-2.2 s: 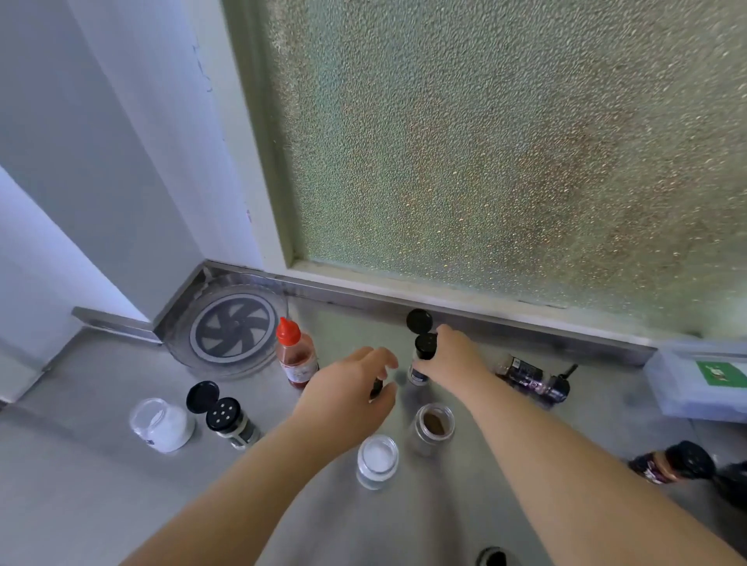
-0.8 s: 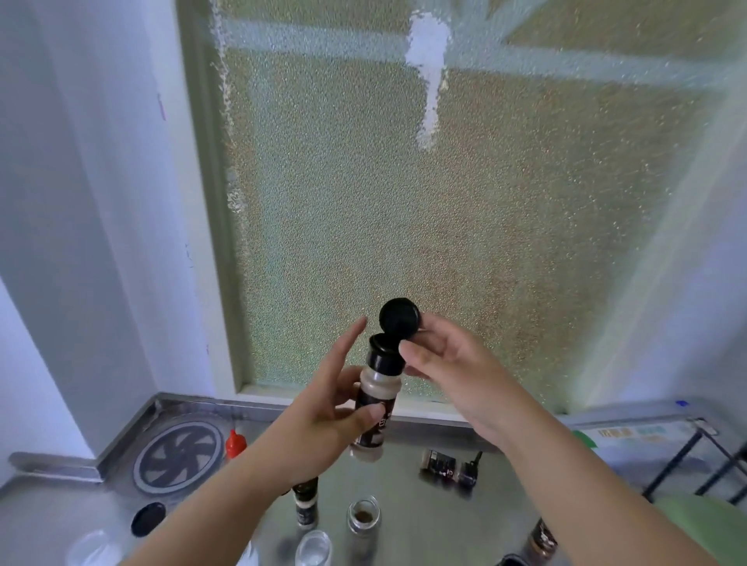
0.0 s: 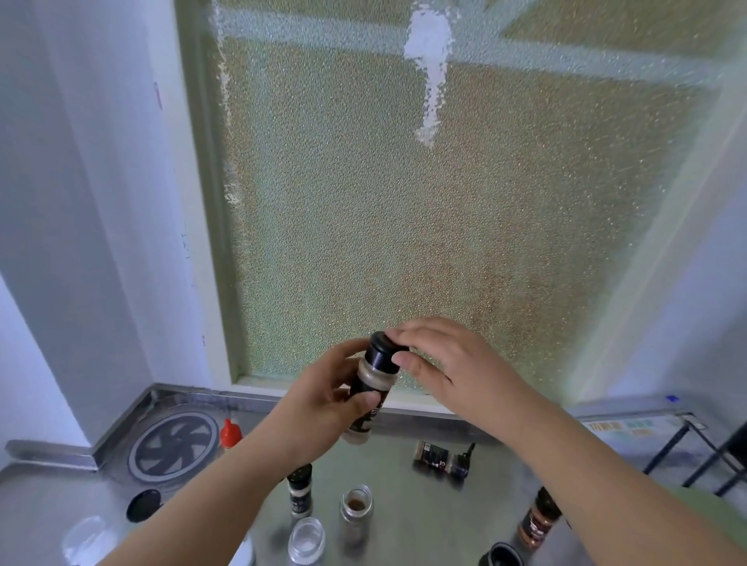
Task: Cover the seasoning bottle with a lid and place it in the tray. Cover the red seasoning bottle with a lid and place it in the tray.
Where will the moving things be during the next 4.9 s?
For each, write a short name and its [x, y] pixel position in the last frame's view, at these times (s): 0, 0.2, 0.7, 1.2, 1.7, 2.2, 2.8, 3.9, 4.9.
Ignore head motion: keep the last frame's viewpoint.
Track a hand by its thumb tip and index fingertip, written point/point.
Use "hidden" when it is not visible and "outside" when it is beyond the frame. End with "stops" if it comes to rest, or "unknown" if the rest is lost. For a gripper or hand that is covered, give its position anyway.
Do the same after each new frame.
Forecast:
black-capped seasoning shaker: [370, 387] [367, 382] [363, 371] [358, 369] [342, 372] [337, 363] [326, 370] [128, 438] [130, 441]
left hand: [378, 395]/[381, 345] [377, 392]/[384, 354] [376, 366]/[385, 363] [372, 378]/[376, 366] [358, 392]/[364, 366] [357, 384]/[362, 354] [339, 386]/[343, 366] [138, 434]/[131, 426] [237, 463]/[244, 430]
right hand: [391, 356]/[383, 336] [385, 345]/[365, 311] [373, 331]/[363, 303] [371, 359]/[352, 323] [365, 372]/[357, 349] [347, 350]/[358, 356] [338, 357]/[312, 319] [197, 422]/[196, 406] [285, 455]/[299, 461]

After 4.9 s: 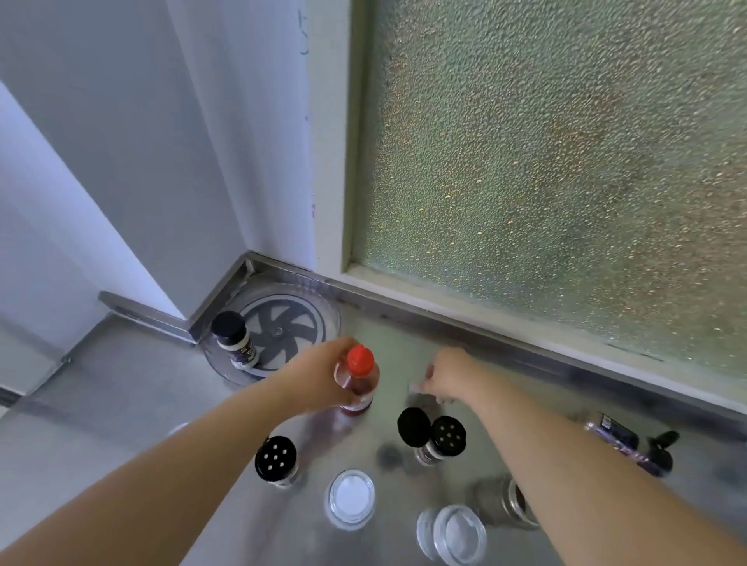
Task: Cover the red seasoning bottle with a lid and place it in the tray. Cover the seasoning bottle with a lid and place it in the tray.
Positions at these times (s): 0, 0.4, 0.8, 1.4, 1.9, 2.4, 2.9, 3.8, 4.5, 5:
squeeze bottle with red nozzle: [358, 380] [359, 359] [429, 345] [553, 458] [528, 511] [330, 388] [253, 285] [219, 305] stops
small clear nozzle cap: [417, 387] [411, 350] [549, 186] [703, 274] [664, 289] [365, 281] [216, 251] [199, 274] stops
black-capped seasoning shaker: [440, 442] [440, 442] [440, 442] [440, 442] [440, 442] [440, 442] [440, 442] [440, 442] [437, 441] [460, 431]
left hand: [364, 400]/[370, 353] [374, 377]/[370, 325] [466, 371]/[439, 279] [580, 470]/[532, 297] [543, 486]/[554, 376] [379, 401]/[347, 313] [265, 297]/[251, 278] [231, 310]/[198, 297] [448, 464]/[451, 402] [484, 451]/[477, 414]
right hand: [413, 387]/[433, 401] [401, 351]/[406, 353] [549, 190]/[545, 176] outside/[716, 311] outside/[646, 304] [321, 289]/[377, 295] [250, 272]/[268, 230] [365, 335]/[364, 321] [507, 434]/[497, 411] [472, 472]/[462, 420]

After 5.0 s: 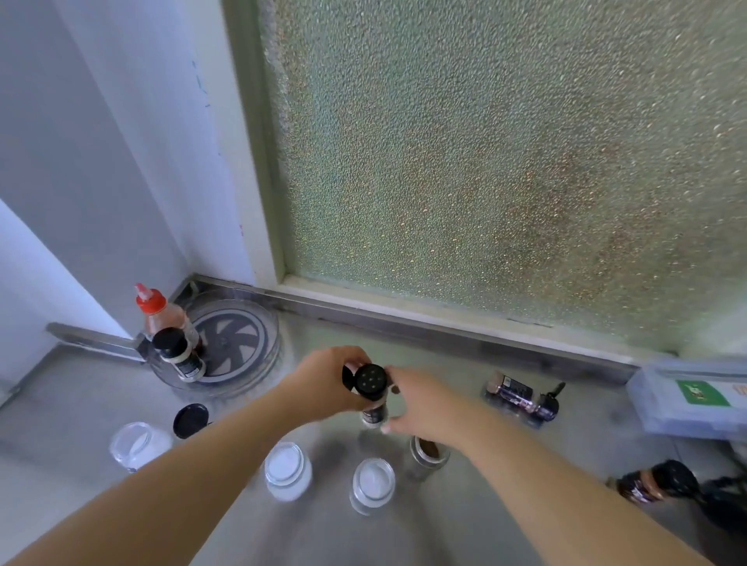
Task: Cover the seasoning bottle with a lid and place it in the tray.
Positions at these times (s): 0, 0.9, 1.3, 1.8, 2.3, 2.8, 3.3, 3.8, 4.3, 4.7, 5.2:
black-capped seasoning shaker: [372, 396] [374, 334] [366, 351] [364, 307] [334, 289] [317, 316] [298, 309] [239, 304] [239, 310] [211, 323] [207, 358]
left hand: [380, 401]/[374, 374] [384, 304]/[370, 272] [343, 351]/[372, 287] [380, 336]/[373, 283] [356, 316]/[350, 281] [342, 348]/[337, 306] [320, 338]/[311, 306] [257, 339]/[237, 306] [248, 347]/[243, 313] [191, 353]/[187, 301] [130, 371]/[141, 351]
right hand: [377, 422]/[371, 384] [360, 359]/[365, 350] [347, 374]/[361, 377] [342, 373]/[350, 320] [346, 276]/[308, 222] [287, 316]/[318, 269] [242, 318]/[296, 260] [228, 332]/[162, 252] [210, 336]/[187, 282] [175, 340]/[169, 297] [188, 362]/[190, 344]

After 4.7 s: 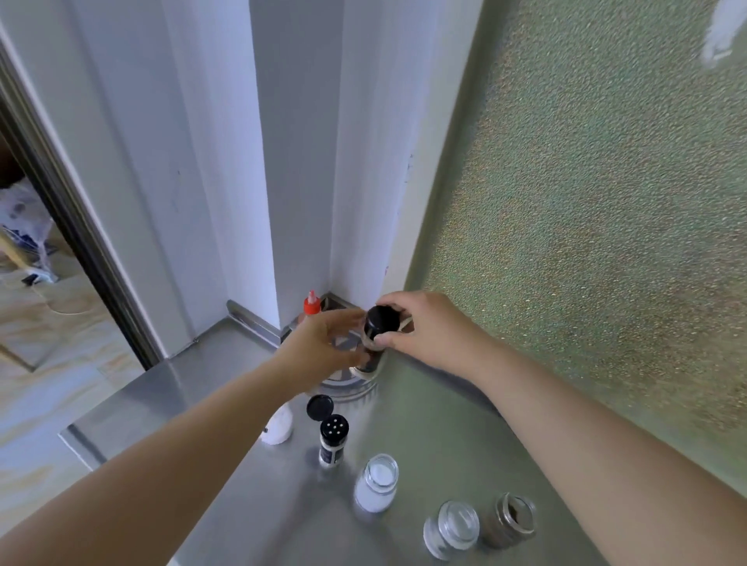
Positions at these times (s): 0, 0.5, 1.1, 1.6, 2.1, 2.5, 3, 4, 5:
black-capped seasoning shaker: [373, 338] [332, 361] stops
black-capped seasoning shaker: [333, 440] [333, 440] [333, 440] [333, 440] [331, 437] [333, 435] [360, 409] [430, 400] [448, 384]
left hand: [368, 356]/[371, 317] [299, 356]/[307, 344] [355, 362]/[362, 348] [358, 421]/[365, 400] [342, 448]/[314, 425] [350, 444]/[325, 420] [369, 421]/[352, 366] [478, 412]/[464, 361] [490, 428]/[467, 384]
right hand: [371, 342]/[370, 311] [331, 363]/[333, 349] [387, 386]/[387, 354] [405, 454]/[403, 417] [349, 442]/[347, 405] [356, 434]/[355, 408] [370, 360]/[365, 351] [461, 386]/[425, 338] [468, 405]/[454, 360]

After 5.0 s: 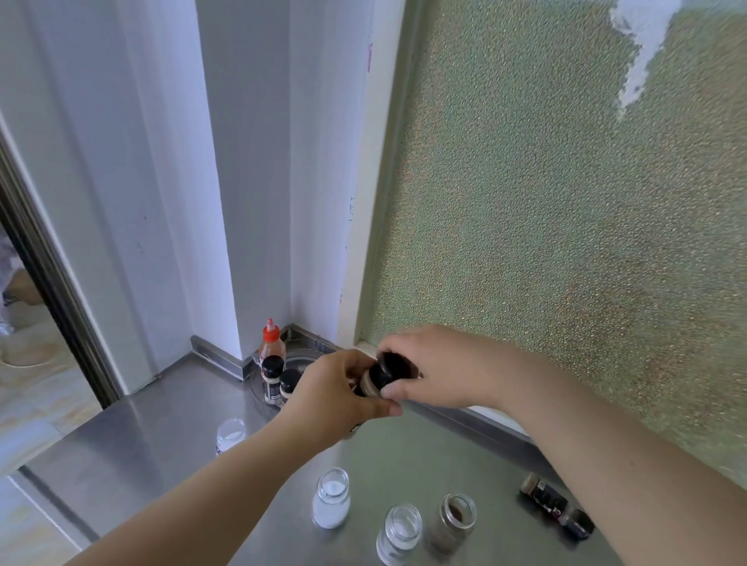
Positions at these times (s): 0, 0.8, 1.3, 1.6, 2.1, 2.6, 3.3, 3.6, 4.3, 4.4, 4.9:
black-capped seasoning shaker: [376, 384] [358, 390] [333, 397] [316, 367] [316, 380] [330, 363] [323, 370] [312, 387] stops
left hand: [401, 413]/[384, 378] [378, 414]/[364, 360] [311, 422]/[304, 384] [278, 392]/[279, 368] [271, 397]/[274, 375] [336, 378]/[333, 371] [282, 363]/[280, 340] [265, 374]/[269, 358] [440, 478]/[442, 455] [458, 497]/[460, 463] [541, 533]/[541, 499]
right hand: [380, 393]/[374, 360] [350, 395]/[345, 352] [320, 398]/[325, 371] [308, 366]/[310, 349] [309, 381]/[310, 360] [321, 361]/[328, 349] [318, 370]/[321, 354] [306, 389]/[308, 365] [461, 463]/[460, 434] [488, 484]/[488, 456] outside/[582, 536]

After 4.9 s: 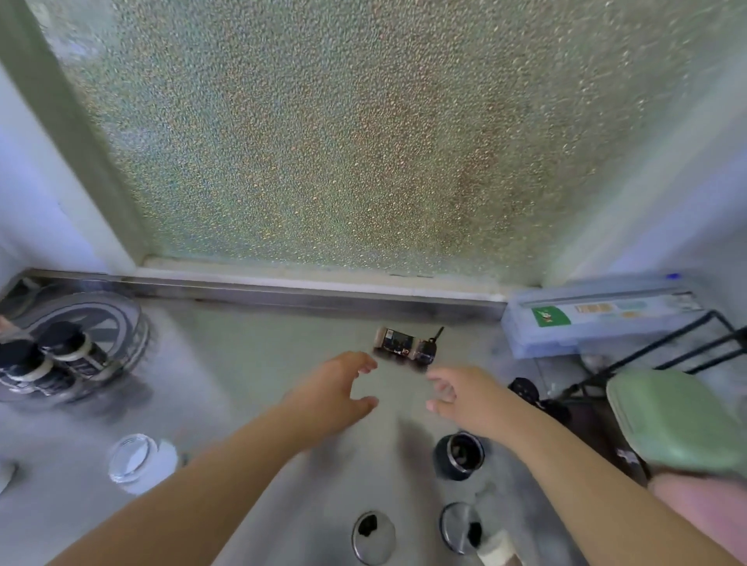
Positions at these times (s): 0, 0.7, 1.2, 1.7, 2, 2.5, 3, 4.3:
black-capped shaker of brown spice: [405, 347] [417, 364] [415, 338] [331, 360] [292, 357] [245, 348] [148, 367] [24, 304]
left hand: [377, 392]/[377, 358] [409, 371]/[412, 357] [423, 369]/[430, 337] [364, 355]/[373, 337] [330, 368]/[327, 348] [296, 360]/[294, 336] [227, 367]/[221, 332] outside
right hand: [422, 401]/[421, 370] [455, 394]/[452, 370] [431, 283]/[422, 266] [380, 306]/[345, 252] [338, 326]/[305, 272] [254, 326]/[288, 290] [192, 348]/[209, 308] [71, 311]/[54, 281]

